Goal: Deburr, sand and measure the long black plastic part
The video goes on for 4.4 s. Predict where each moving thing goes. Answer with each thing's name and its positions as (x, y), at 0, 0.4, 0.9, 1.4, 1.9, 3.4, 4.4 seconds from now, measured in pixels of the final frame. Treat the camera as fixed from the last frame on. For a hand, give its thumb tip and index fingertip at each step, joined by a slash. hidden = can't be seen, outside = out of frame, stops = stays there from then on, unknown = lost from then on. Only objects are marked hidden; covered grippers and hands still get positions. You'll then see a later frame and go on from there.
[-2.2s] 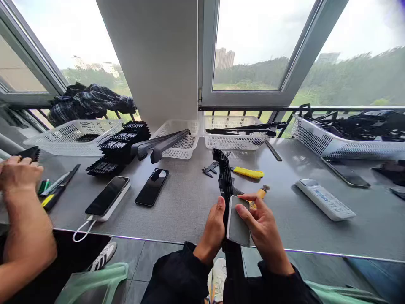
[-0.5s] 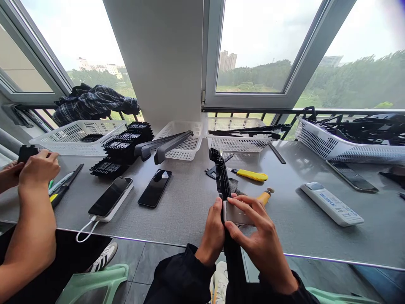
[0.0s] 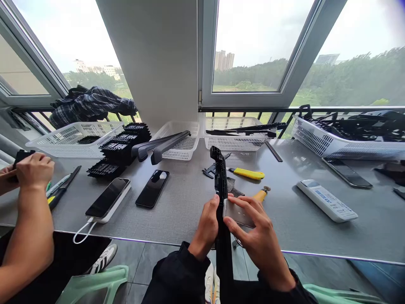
long black plastic part: (222, 209) (218, 210) (223, 209) (223, 208) (223, 208) (250, 215) (243, 209)
gray and white sanding block: (239, 213) (230, 220) (232, 219) (251, 210) (234, 209) (265, 212) (257, 213)
right hand: (225, 216)/(225, 201) (221, 228)/(215, 210) (226, 224)/(221, 209) (241, 205)/(249, 200) (229, 214)/(226, 204) (264, 197)/(268, 195) (254, 198)/(256, 193)

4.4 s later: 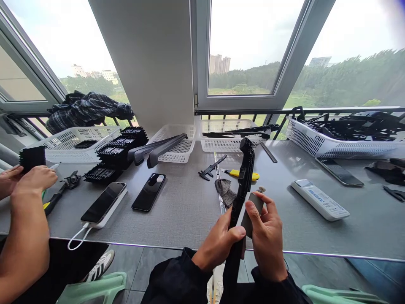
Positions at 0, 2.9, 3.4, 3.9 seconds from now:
long black plastic part: (237, 211) hidden (244, 206) (240, 206)
gray and white sanding block: (251, 215) (240, 240) (261, 243) (254, 253)
right hand: (248, 200)/(251, 194) (232, 242)/(223, 229) (288, 247)/(263, 237) (275, 265)/(258, 256)

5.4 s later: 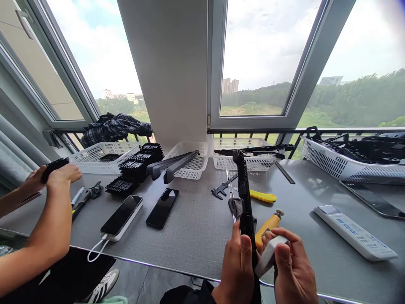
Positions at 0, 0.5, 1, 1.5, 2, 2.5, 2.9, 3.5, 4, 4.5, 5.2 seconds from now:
long black plastic part: (247, 226) (243, 223) (255, 222) (271, 225) (264, 223) (244, 216) (236, 213) (235, 210) (233, 206) (232, 204) (229, 201)
gray and white sanding block: (270, 256) (254, 265) (263, 260) (280, 257) (275, 257) (265, 250) (257, 244) (254, 244) (256, 243) (260, 240) (267, 240)
left hand: (247, 232)/(255, 223) (241, 230)/(247, 218) (258, 240)/(262, 227) (287, 274)/(277, 236) (277, 260)/(273, 229) (254, 237)/(249, 214) (241, 228)/(238, 211) (237, 221)/(238, 207) (241, 223)/(239, 206) stops
right hand: (279, 244)/(270, 234) (253, 236)/(249, 239) (260, 232)/(259, 232) (284, 228)/(280, 230) (274, 232)/(270, 226) unknown

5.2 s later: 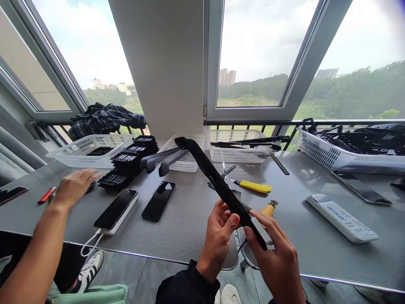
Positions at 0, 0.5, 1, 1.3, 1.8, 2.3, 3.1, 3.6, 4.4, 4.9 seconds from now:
long black plastic part: (225, 193) (221, 191) (232, 201) (236, 206) (233, 208) (230, 207) (233, 207) (234, 202) (232, 206) (218, 200)
gray and white sanding block: (261, 230) (258, 239) (263, 237) (249, 238) (247, 243) (244, 243) (243, 237) (242, 239) (243, 232) (242, 232)
left hand: (240, 215)/(234, 198) (237, 212)/(229, 197) (238, 213)/(238, 200) (231, 210)/(234, 202) (227, 211)/(234, 205) (224, 206)/(231, 208) (227, 209)/(234, 204) (227, 210)/(231, 202) (225, 208)/(230, 203) (213, 201)/(219, 196)
right hand: (248, 228)/(251, 215) (249, 236)/(250, 208) (273, 235)/(263, 219) (254, 230)/(249, 221) (249, 232)/(246, 231) (249, 231)/(245, 233) (242, 239)/(236, 227) (245, 231)/(249, 248) (246, 224)/(244, 236) (245, 226)/(246, 243)

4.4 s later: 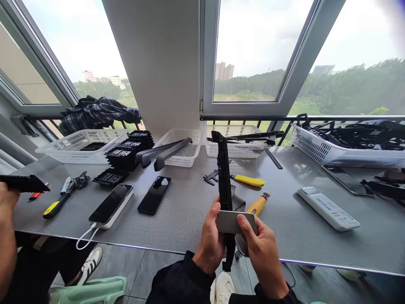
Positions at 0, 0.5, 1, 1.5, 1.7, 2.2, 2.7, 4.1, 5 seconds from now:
long black plastic part: (225, 198) (212, 193) (213, 194) (213, 198) (210, 198) (211, 197) (211, 197) (222, 198) (216, 196)
gray and white sanding block: (236, 223) (234, 223) (239, 221) (222, 228) (215, 230) (221, 235) (228, 241) (233, 254) (234, 247)
left hand: (219, 200)/(224, 196) (207, 194)/(214, 190) (207, 193)/(213, 191) (206, 195)/(212, 193) (204, 193)/(212, 195) (205, 193)/(219, 200) (206, 193)/(219, 199) (217, 198)/(222, 198) (212, 196)/(218, 195)
right hand: (239, 215)/(237, 226) (238, 217)/(239, 233) (240, 217)/(242, 231) (231, 242)/(222, 226) (221, 246)/(214, 234) (222, 240)/(224, 243) (224, 236)/(232, 247) (231, 232)/(250, 251) (232, 226)/(250, 246)

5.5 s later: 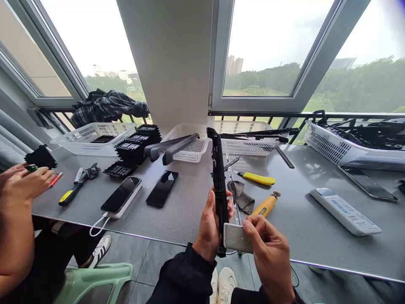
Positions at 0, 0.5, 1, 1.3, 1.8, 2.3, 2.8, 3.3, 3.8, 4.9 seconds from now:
long black plastic part: (220, 191) (223, 191) (216, 188) (217, 189) (218, 188) (223, 188) (228, 191) (228, 190) (223, 190) (215, 188)
gray and white sanding block: (241, 238) (249, 231) (243, 228) (243, 230) (244, 240) (243, 240) (248, 236) (247, 236) (242, 240) (236, 228)
left hand: (214, 188)/(226, 193) (217, 190)/(230, 191) (209, 188)/(224, 190) (209, 188)/(225, 191) (212, 188)/(225, 191) (217, 189)/(228, 192) (222, 191)/(233, 193) (221, 192)/(234, 192) (217, 190)/(230, 194) (208, 185)/(218, 190)
right hand: (246, 218)/(259, 242) (257, 215)/(265, 240) (237, 221)/(238, 219) (237, 224)/(238, 224) (238, 232)/(238, 233) (237, 231)/(236, 232) (242, 225)/(242, 227) (241, 225)/(239, 227) (236, 230)/(233, 235) (234, 237)/(228, 234)

